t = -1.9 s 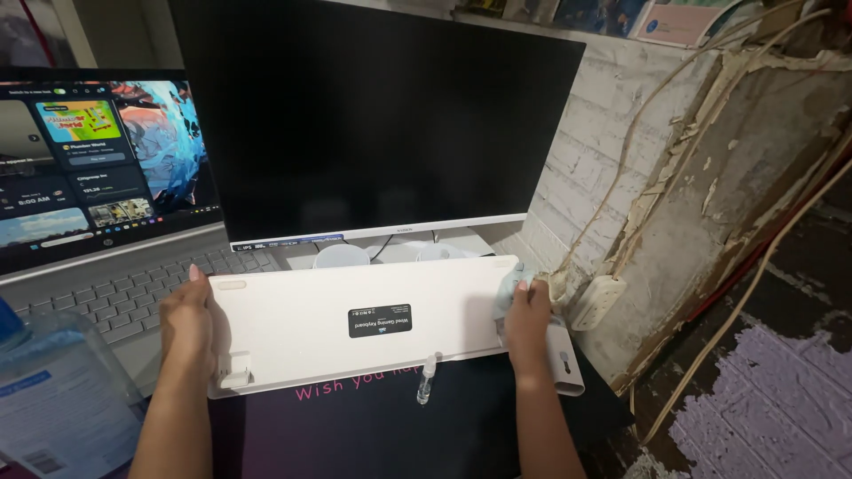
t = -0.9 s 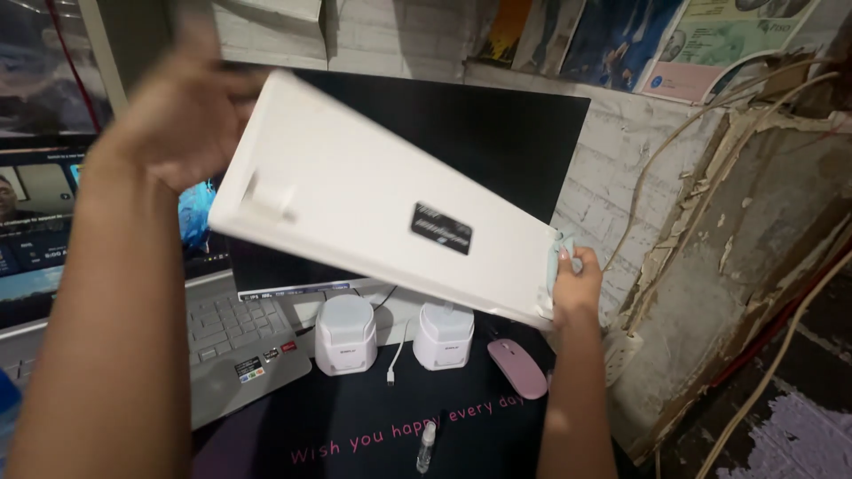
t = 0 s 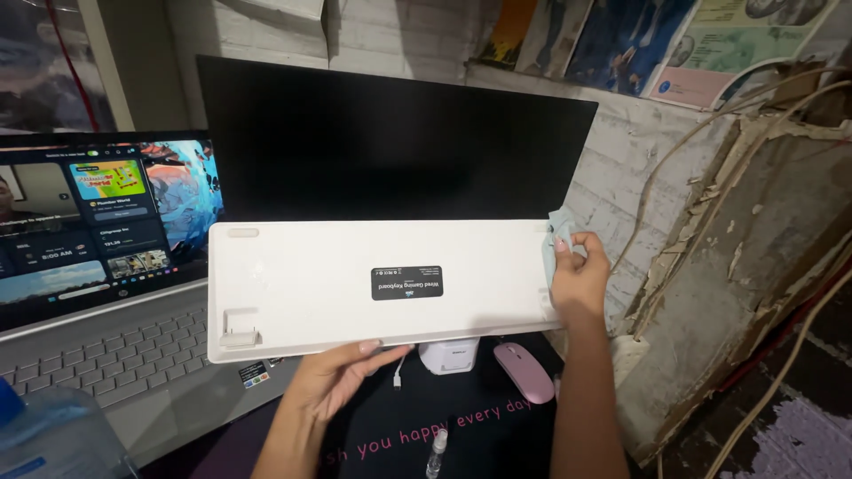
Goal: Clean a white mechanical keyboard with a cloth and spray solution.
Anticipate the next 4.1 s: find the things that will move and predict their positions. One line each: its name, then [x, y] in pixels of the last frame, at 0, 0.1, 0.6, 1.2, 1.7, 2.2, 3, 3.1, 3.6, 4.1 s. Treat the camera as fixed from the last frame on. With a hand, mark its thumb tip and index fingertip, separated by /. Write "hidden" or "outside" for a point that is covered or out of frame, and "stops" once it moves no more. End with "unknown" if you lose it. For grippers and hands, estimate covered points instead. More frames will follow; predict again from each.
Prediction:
white keyboard: [389, 286] [386, 286] [368, 291] [381, 297] [358, 288] [362, 296] [366, 300] stops
light blue cloth: [556, 242] [555, 241] [542, 237] [516, 258] [393, 304] [455, 231] [516, 224] stops
left hand: [371, 339]/[380, 310] [370, 340]/[380, 313] [366, 340]/[385, 317] [377, 348]/[394, 322] [359, 338]/[373, 316] [369, 344]/[388, 323] [374, 349]/[396, 334] stops
right hand: [557, 241]/[562, 245] [555, 239]/[559, 243] [546, 238]/[549, 243] [531, 292]/[522, 268] [384, 336]/[341, 304] [467, 272]/[443, 224] [538, 262]/[517, 220] [539, 255]/[525, 213] [549, 263]/[530, 222] [544, 251]/[536, 216]

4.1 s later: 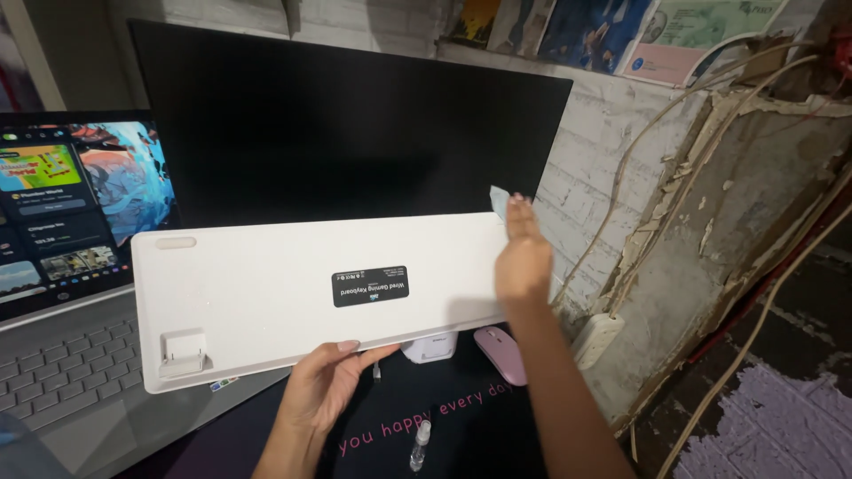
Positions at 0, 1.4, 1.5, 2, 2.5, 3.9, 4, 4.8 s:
white keyboard: [342, 290] [320, 279] [314, 277] [314, 279] [315, 281] [308, 283] [305, 283] [321, 284]
light blue cloth: [501, 204] [404, 280] [425, 284] [468, 260] [482, 286] [492, 259] [488, 261] [490, 283]
left hand: [350, 340]/[374, 318] [321, 330]/[340, 300] [315, 329]/[335, 300] [314, 331]/[332, 300] [315, 334]/[330, 304] stops
right hand: [523, 230]/[514, 194] [438, 309]/[402, 281] [458, 314]/[426, 296] [498, 298]/[479, 269] [509, 300]/[504, 291] [498, 281]/[494, 277] [499, 280]/[495, 276] [498, 302]/[494, 295]

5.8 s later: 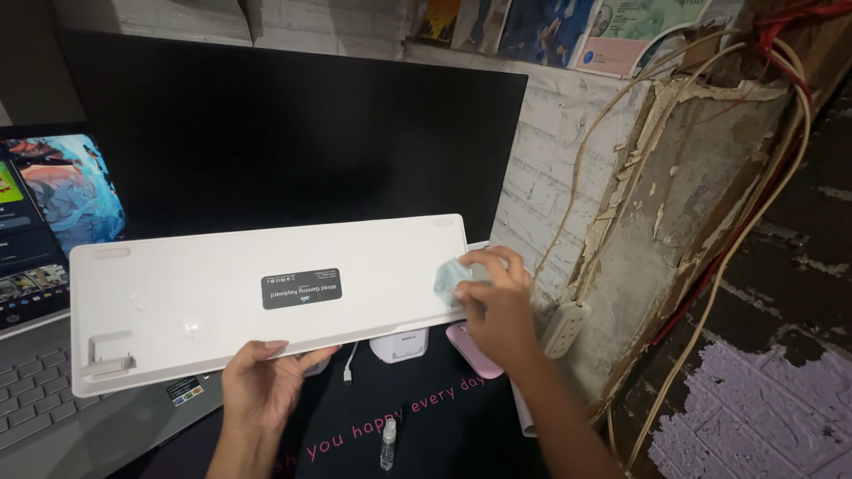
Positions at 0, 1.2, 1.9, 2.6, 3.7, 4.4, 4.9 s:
light blue cloth: [454, 279] [453, 278] [467, 284] [446, 291] [484, 248] [454, 275] [456, 267]
right hand: [459, 295]/[460, 297] [455, 293]/[453, 293] [495, 288]/[490, 281] [468, 296]/[459, 286] [497, 244]/[503, 237] [469, 297]/[457, 290] [469, 285]/[458, 284]

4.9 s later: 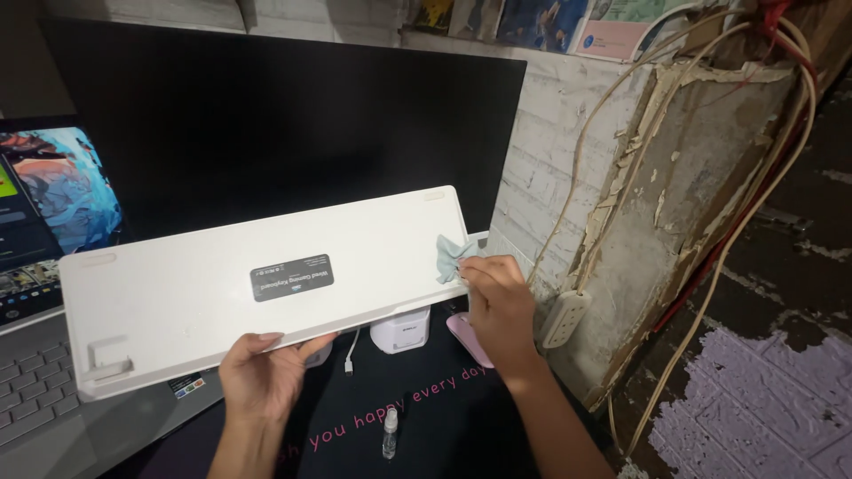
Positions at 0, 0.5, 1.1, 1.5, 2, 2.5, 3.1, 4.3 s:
light blue cloth: [454, 258] [453, 252] [454, 293] [485, 300] [484, 300] [481, 297] [497, 253] [460, 270]
right hand: [467, 276]/[456, 275] [461, 272]/[452, 273] [466, 299]/[460, 293] [453, 316]/[456, 272] [452, 325]/[458, 273] [451, 307]/[466, 283] [507, 225]/[515, 206] [456, 275]/[454, 267]

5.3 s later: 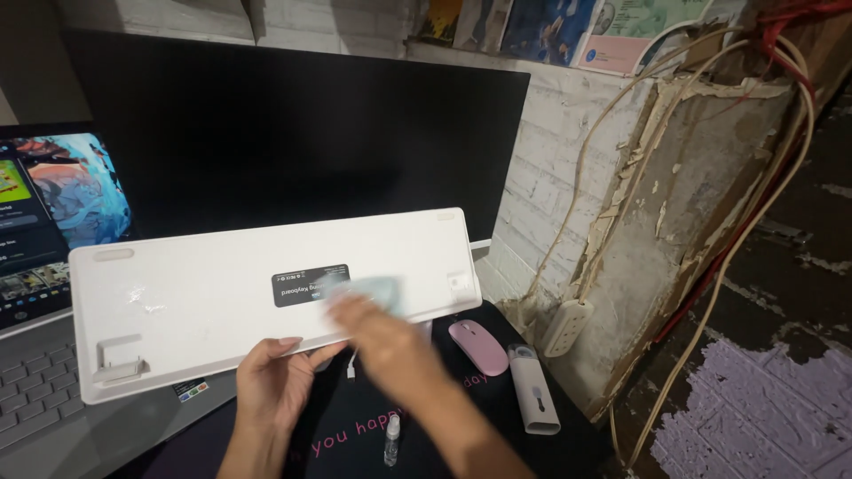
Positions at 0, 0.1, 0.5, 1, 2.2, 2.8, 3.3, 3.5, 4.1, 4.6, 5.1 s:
white keyboard: [286, 293] [283, 292] [287, 291] [305, 290] [381, 200] [420, 239] stops
light blue cloth: [362, 294] [431, 262] [392, 217] [389, 224] hidden hidden [506, 214] [415, 186] [391, 106] [362, 127] [385, 172]
left hand: [289, 338]/[314, 307] [286, 341]/[307, 306] [295, 345]/[317, 308] [305, 343]/[336, 324] [330, 184]/[351, 178] [367, 206]/[387, 205] [369, 204]/[386, 204] [366, 202]/[384, 201] [365, 206]/[375, 200] [364, 214]/[375, 197] [415, 237]/[377, 197]
right hand: [368, 325]/[335, 308] [424, 284]/[412, 257] [372, 235]/[362, 208] [376, 244]/[369, 227] [463, 215]/[461, 208] [479, 268]/[472, 264] [506, 224]/[519, 201] [427, 206]/[423, 186] [402, 138]/[388, 127] [368, 152]/[357, 133] [402, 191]/[386, 180]

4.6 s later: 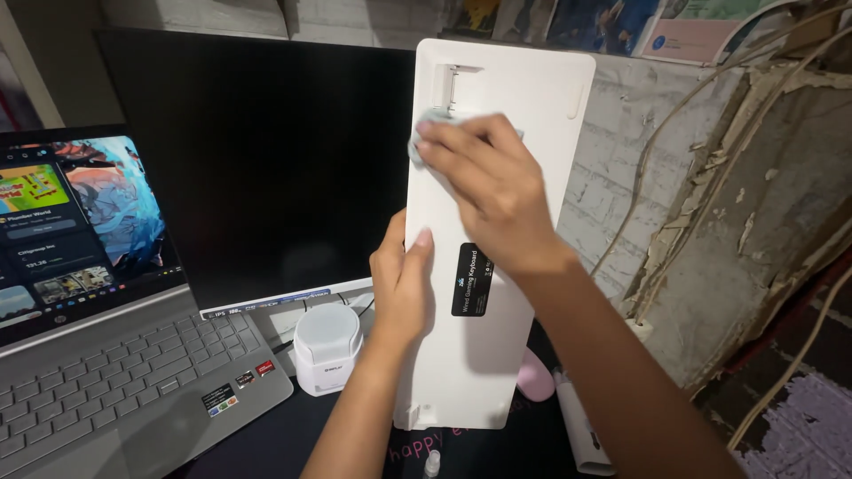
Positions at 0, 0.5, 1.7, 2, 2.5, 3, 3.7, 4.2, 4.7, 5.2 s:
light blue cloth: [429, 134] [450, 185] [503, 199] [555, 58] [479, 61] [480, 93] [484, 72] [480, 85] [441, 69] [422, 148]
left hand: [418, 229]/[428, 210] [475, 257]/[431, 211] [490, 261]/[434, 212] [491, 265]/[436, 214] [489, 263]/[433, 211] [490, 262]/[436, 211] [493, 258]/[436, 205] [493, 259]/[436, 207] [493, 251]/[441, 204] [482, 248]/[437, 207]
right hand: [432, 163]/[423, 141] [467, 207]/[451, 195] [515, 230]/[498, 219] [557, 79]/[552, 59] [482, 126]/[458, 86] [482, 136]/[467, 112] [490, 108]/[473, 103] [479, 109]/[465, 103] [470, 72]/[450, 47] [429, 200]/[403, 178]

